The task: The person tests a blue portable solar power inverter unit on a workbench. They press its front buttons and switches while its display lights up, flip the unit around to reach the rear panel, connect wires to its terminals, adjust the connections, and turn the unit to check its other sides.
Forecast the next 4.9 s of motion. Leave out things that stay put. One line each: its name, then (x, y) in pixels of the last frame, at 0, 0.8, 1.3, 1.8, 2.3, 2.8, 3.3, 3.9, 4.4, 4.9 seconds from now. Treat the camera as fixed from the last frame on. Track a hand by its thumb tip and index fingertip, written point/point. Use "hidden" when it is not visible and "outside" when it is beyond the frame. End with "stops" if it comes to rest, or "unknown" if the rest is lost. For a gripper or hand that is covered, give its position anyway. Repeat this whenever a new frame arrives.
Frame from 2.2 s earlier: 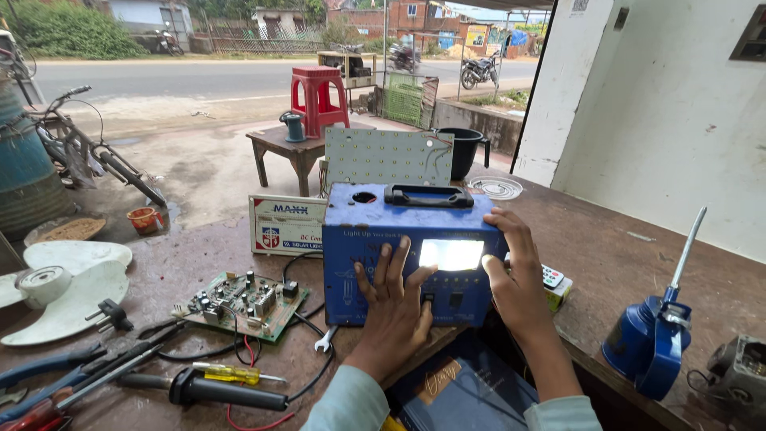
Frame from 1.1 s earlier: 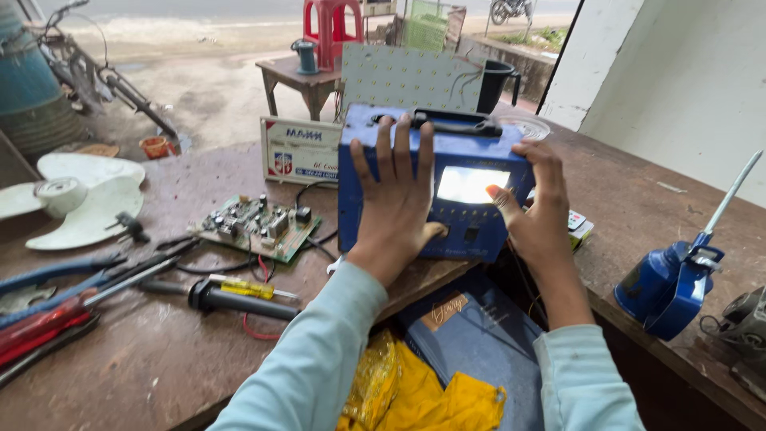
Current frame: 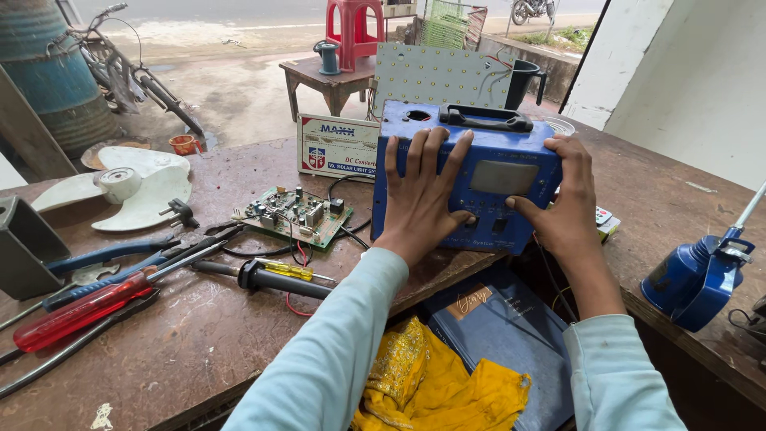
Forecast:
blue solar inverter unit: (464, 180) (464, 179) (465, 177) (463, 178) (462, 178) (458, 179) (457, 182) (457, 177) (474, 191) (481, 189)
left hand: (471, 220)/(467, 133) (476, 233)/(465, 137) (477, 234)/(463, 135) (476, 232)/(462, 136) (477, 219)/(467, 137) (482, 199)/(456, 137) (439, 134)/(402, 119) (442, 142)/(403, 121) (547, 219)/(483, 159) (458, 146)/(400, 132)
right hand: (507, 205)/(547, 143) (508, 202)/(547, 142) (507, 202)/(548, 142) (506, 201)/(547, 145) (510, 204)/(547, 145) (507, 171)/(545, 153) (491, 146)/(511, 124) (494, 155)/(510, 139) (529, 143)/(532, 130) (532, 168)/(569, 162)

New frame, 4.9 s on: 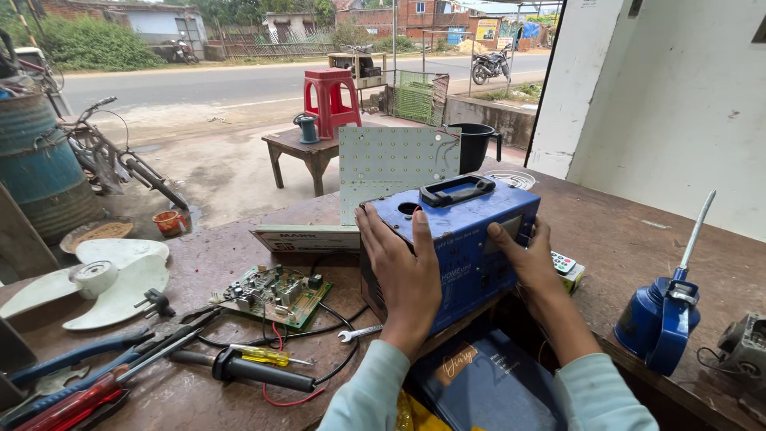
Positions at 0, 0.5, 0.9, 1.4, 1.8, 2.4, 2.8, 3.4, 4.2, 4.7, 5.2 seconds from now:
left hand: (420, 217)/(366, 206) (339, 205)/(351, 197) (334, 206)/(347, 198) (379, 253)/(331, 238) (392, 259)/(331, 251) (386, 203)/(356, 208) (378, 182)/(382, 179) (388, 216)/(412, 223) (423, 218)/(396, 207) (412, 220)/(391, 210) (433, 267)/(395, 239)
right hand: (492, 228)/(528, 216) (574, 237)/(530, 264) (535, 199)/(492, 203) (524, 202)/(491, 200) (531, 210)/(495, 211) (550, 238)/(532, 245) (514, 249)/(512, 271) (512, 248)/(513, 268) (516, 241)/(507, 243) (507, 247)/(481, 239) (496, 266)/(498, 267)

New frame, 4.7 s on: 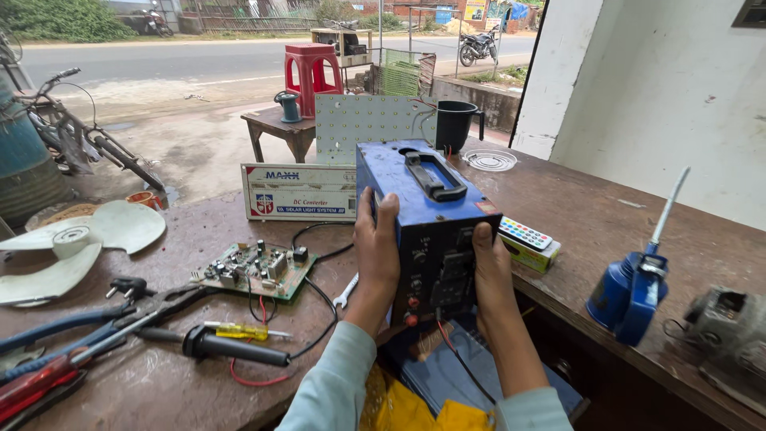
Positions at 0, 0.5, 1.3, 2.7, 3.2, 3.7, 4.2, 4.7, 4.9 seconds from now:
left hand: (388, 195)/(368, 186) (408, 242)/(371, 215) (415, 281)/(377, 252) (420, 327)/(399, 300) (418, 307)/(385, 304) (420, 311)/(407, 332) (407, 303)/(432, 325) (409, 302)/(425, 317) (400, 307)/(426, 317)
right hand: (483, 221)/(459, 215) (473, 241)/(476, 243) (452, 304)/(474, 273) (455, 285)/(478, 203) (439, 272)/(473, 207) stops

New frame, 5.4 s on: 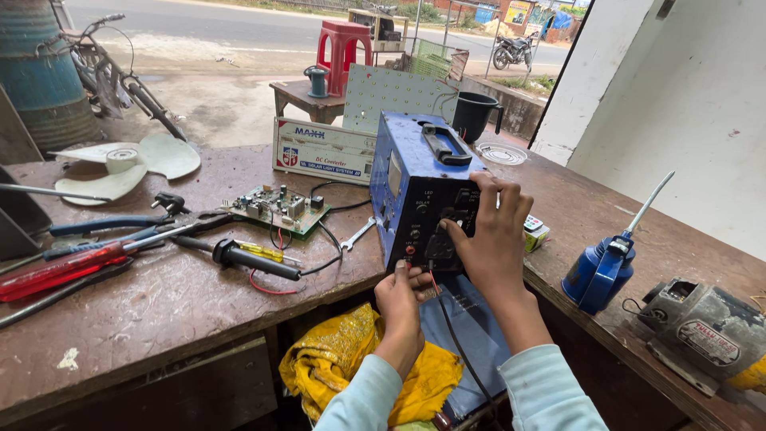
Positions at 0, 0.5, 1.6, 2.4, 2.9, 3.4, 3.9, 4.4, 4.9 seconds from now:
left hand: (400, 253)/(422, 264) (399, 263)/(419, 271) (406, 257)/(402, 270) (408, 245)/(410, 249) (406, 251)/(406, 259) (393, 259)/(405, 268) (396, 266)/(403, 270) (400, 254)/(398, 266) (398, 256)/(401, 263)
right hand: (446, 227)/(476, 175) (444, 228)/(476, 175) (409, 264)/(399, 279) (403, 262)/(409, 273) (406, 266)/(414, 278) (406, 260)/(392, 276) (406, 268)/(415, 272) (411, 260)/(397, 277) (401, 271)/(403, 280)

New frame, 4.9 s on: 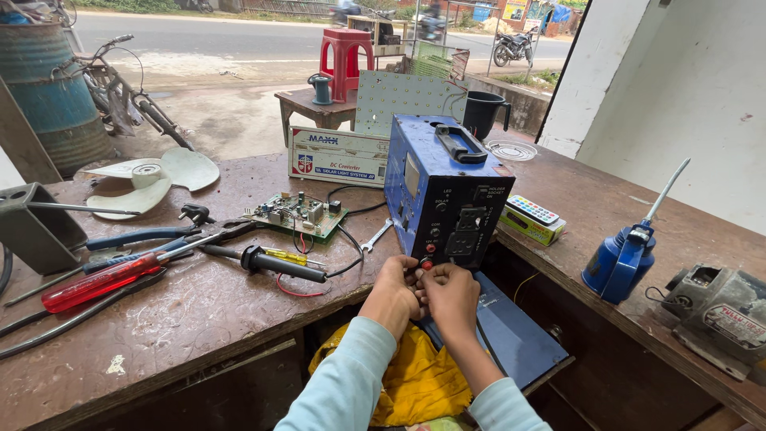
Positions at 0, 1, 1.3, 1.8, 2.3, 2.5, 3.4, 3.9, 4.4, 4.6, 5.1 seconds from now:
left hand: (417, 255)/(421, 262) (426, 251)/(424, 261) (425, 256)/(428, 261) (426, 251)/(429, 256) (429, 254)/(435, 259) (426, 257)/(433, 257) (437, 252)/(430, 261) (421, 252)/(431, 254) (433, 242)/(436, 246) stops
right hand: (421, 270)/(423, 279) (426, 262)/(420, 281) (424, 266)/(424, 280) (427, 263)/(423, 283) (425, 263)/(427, 275) (423, 265)/(430, 271) (428, 254)/(425, 272) (423, 260)/(431, 265) (423, 265)/(435, 266) stops

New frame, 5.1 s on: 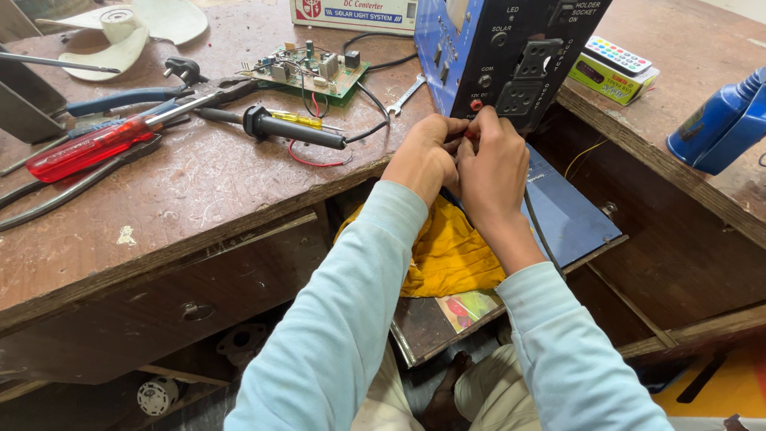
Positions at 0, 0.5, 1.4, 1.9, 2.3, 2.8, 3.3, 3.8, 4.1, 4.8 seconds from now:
small red terminal cap: (468, 134) (471, 134) (474, 151) (469, 158) (463, 160) (475, 158) (479, 164) (474, 167) (472, 159) (476, 150)
left hand: (478, 105)/(484, 113) (479, 106)/(487, 124) (478, 132)/(479, 123) (475, 139)/(473, 133) (471, 127)/(471, 130) (475, 109)/(479, 112) (470, 120)/(478, 108) (468, 121)/(476, 118) (469, 121)/(477, 120) (469, 126)/(471, 121)
right hand: (468, 134)/(476, 130) (464, 131)/(477, 131) (468, 150)/(476, 146) (464, 157)/(466, 151) (461, 159)/(464, 155) (470, 162)/(477, 155) (474, 165)/(482, 163) (470, 169)/(474, 160) (471, 165)/(479, 154) (473, 157)/(476, 146)

